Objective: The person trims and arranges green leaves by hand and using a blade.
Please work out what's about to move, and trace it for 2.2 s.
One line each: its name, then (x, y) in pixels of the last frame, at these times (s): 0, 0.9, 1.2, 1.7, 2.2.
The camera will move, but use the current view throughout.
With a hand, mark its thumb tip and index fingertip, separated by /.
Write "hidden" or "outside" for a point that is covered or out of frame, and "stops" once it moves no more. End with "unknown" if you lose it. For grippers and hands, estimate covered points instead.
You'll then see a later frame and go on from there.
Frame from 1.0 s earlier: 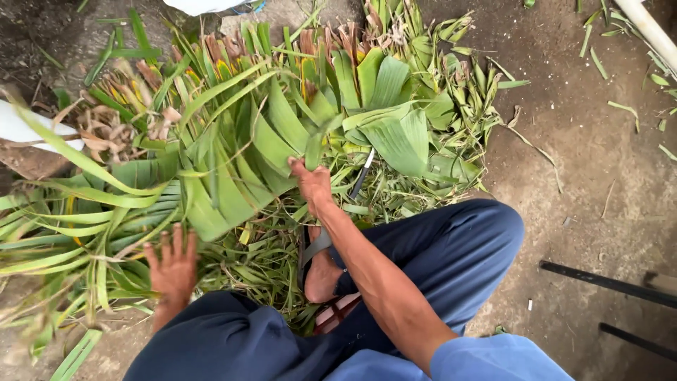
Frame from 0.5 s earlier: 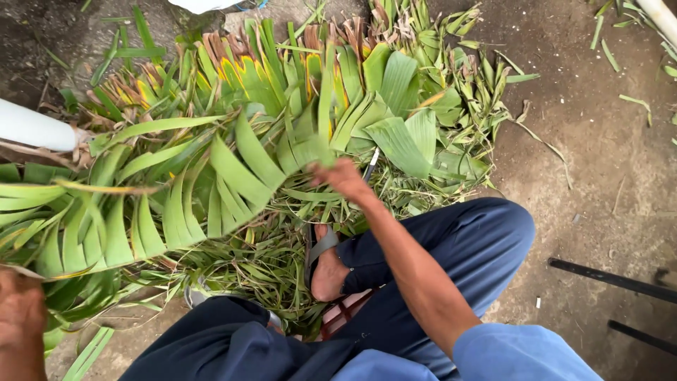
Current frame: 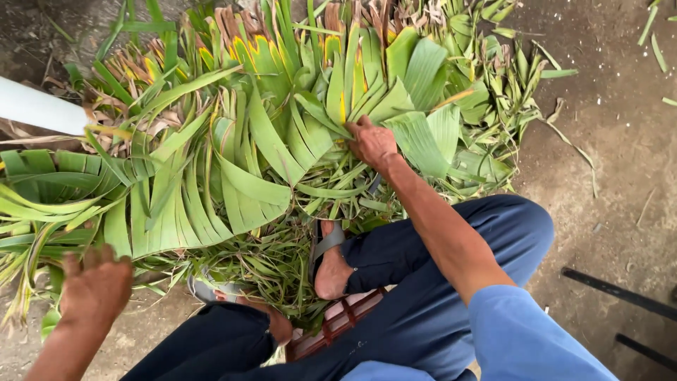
long split green banana leaf: (201, 196) (188, 170) (167, 155) (200, 167) (203, 197)
left hand: (126, 288)/(118, 272) (208, 230)/(174, 216) (71, 239)/(76, 215) (203, 217)/(190, 210) (265, 185)/(271, 190)
right hand: (349, 140)/(349, 127) (329, 39)/(320, 38) (321, 66)/(309, 71) (348, 117)/(354, 125) (289, 173)/(293, 187)

